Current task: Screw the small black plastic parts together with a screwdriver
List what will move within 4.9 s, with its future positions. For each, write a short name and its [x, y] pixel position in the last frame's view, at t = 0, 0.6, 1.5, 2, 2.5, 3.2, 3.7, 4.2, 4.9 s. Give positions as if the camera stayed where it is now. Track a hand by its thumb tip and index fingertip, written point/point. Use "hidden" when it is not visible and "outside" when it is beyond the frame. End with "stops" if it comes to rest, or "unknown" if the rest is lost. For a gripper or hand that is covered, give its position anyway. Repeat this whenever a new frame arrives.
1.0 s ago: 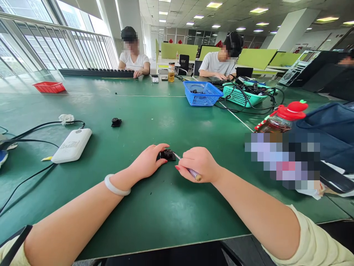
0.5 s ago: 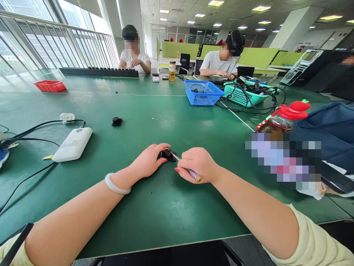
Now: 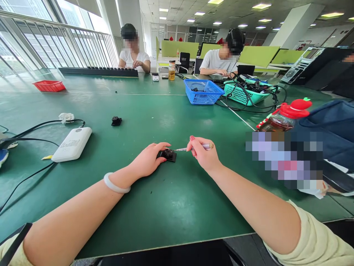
small screwdriver with pale purple handle: [194, 148] [194, 145] [192, 146] [193, 152] [177, 180] [192, 155] [186, 153] [193, 149] [183, 154]
small black plastic insert with metal contacts: [168, 153] [168, 153] [169, 158] [169, 155] [168, 154] [173, 149] stops
left hand: [165, 157]/[170, 146] [165, 158]/[170, 147] [164, 159]/[173, 149] [165, 160]/[171, 151] [166, 160]/[171, 150] [168, 162]/[171, 142] [168, 161]/[171, 143] [169, 162]/[171, 143] [171, 164]/[172, 145]
right hand: [190, 136]/[189, 153] [193, 132]/[191, 146] [192, 134]/[194, 145] [190, 138]/[189, 157] [167, 183]/[179, 182] [184, 151]/[190, 163] [175, 148]/[179, 159] [189, 145]/[191, 150] [178, 155]/[179, 156]

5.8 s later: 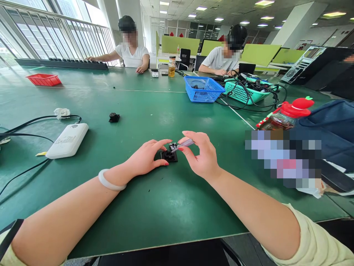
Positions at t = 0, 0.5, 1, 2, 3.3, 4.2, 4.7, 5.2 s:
small screwdriver with pale purple handle: [182, 146] [180, 146] [181, 144] [187, 142] stops
square black plastic base: [169, 157] [168, 154] [166, 147] [165, 153] [90, 148] [90, 148] [90, 148] [98, 152]
small black plastic insert with metal contacts: [173, 146] [173, 146] [173, 146] [169, 154] [96, 135] [94, 138] [94, 136] [94, 135]
left hand: [169, 162]/[171, 142] [166, 157]/[171, 142] [164, 148]/[167, 138] [171, 157]/[173, 149] [98, 124]/[95, 119] [94, 132]/[91, 131] unknown
right hand: [182, 146]/[179, 134] [182, 146]/[173, 139] [182, 145]/[177, 143] [188, 141]/[188, 134] [192, 139]/[193, 131] [190, 141]/[191, 132] stops

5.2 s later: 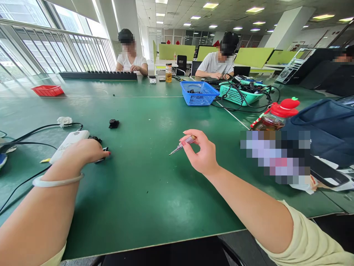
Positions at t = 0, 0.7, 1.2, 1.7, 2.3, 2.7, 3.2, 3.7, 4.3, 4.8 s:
small screwdriver with pale purple handle: [183, 144] [183, 144] [183, 144] [183, 144] [183, 144] [185, 144] [182, 146] [167, 159] [167, 160] hidden
square black plastic base: [100, 157] [94, 138] [96, 136] [98, 137] [113, 136] [166, 155] [164, 156] stops
small black plastic insert with metal contacts: [96, 140] [93, 134] [95, 134] [96, 135] [112, 135] [165, 152] stops
left hand: [111, 151]/[101, 154] [99, 136]/[92, 133] [100, 135]/[97, 132] [104, 137]/[96, 131] [121, 138]/[116, 131] [166, 157]/[170, 148] [166, 159]/[167, 151] [165, 157]/[167, 152] stops
right hand: [184, 143]/[183, 135] [184, 143]/[183, 135] [184, 143]/[183, 135] [184, 143]/[183, 135] [184, 143]/[182, 135] [186, 142]/[186, 134] [184, 146]/[183, 138] [172, 161]/[160, 165] [171, 162]/[161, 164] [167, 168]/[158, 172]

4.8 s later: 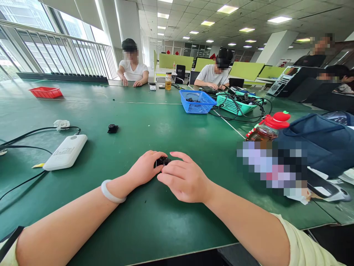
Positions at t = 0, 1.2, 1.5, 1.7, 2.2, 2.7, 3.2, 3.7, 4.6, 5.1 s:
small screwdriver with pale purple handle: hidden [174, 171] [180, 165] [172, 181] [183, 156] [181, 164] [185, 156] [185, 151] stops
right hand: [168, 177]/[158, 181] [168, 173]/[170, 178] [175, 163]/[180, 173] [162, 185]/[172, 188] [185, 145]/[184, 159] [175, 161]/[178, 170] [189, 144]/[184, 160] [191, 140]/[189, 153] stops

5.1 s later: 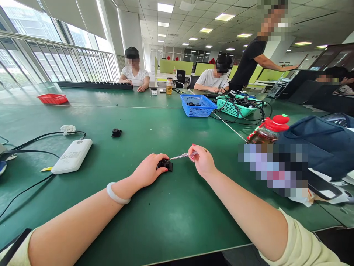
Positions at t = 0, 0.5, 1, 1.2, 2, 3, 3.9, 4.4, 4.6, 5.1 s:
small screwdriver with pale purple handle: [187, 154] [186, 157] [188, 160] [182, 171] [177, 180] [182, 162] [179, 160] stops
small black plastic insert with metal contacts: [164, 163] [165, 163] [165, 163] [164, 162] [165, 160] [172, 156] stops
right hand: [192, 144]/[191, 156] [194, 145]/[195, 157] [190, 149]/[186, 164] [172, 175]/[179, 177] [166, 186]/[176, 187] [177, 160]/[179, 164] [178, 160]/[178, 149] stops

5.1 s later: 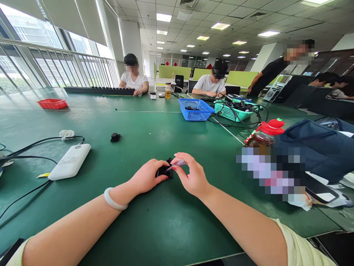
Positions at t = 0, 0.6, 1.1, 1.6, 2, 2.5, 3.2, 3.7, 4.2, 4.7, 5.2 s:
small screwdriver with pale purple handle: [177, 165] [177, 165] [176, 164] [175, 164] [175, 164] [177, 162] [177, 163] [183, 164] [182, 162] [180, 164] [183, 159]
left hand: [167, 176]/[169, 168] [167, 176]/[169, 167] [167, 176]/[169, 167] [167, 176]/[170, 166] [167, 175]/[170, 167] [167, 173]/[169, 166] [166, 169]/[171, 164] [156, 160]/[160, 155] [159, 162]/[160, 161] [167, 176]/[173, 166] [167, 173]/[171, 163]
right hand: [175, 165]/[174, 156] [176, 165]/[174, 157] [174, 165]/[171, 158] [176, 165]/[168, 157] [176, 165]/[169, 157] [177, 163]/[170, 156] [175, 163]/[170, 157] [184, 163]/[180, 155] [181, 160]/[175, 153] [181, 162]/[175, 155] [185, 158]/[179, 152]

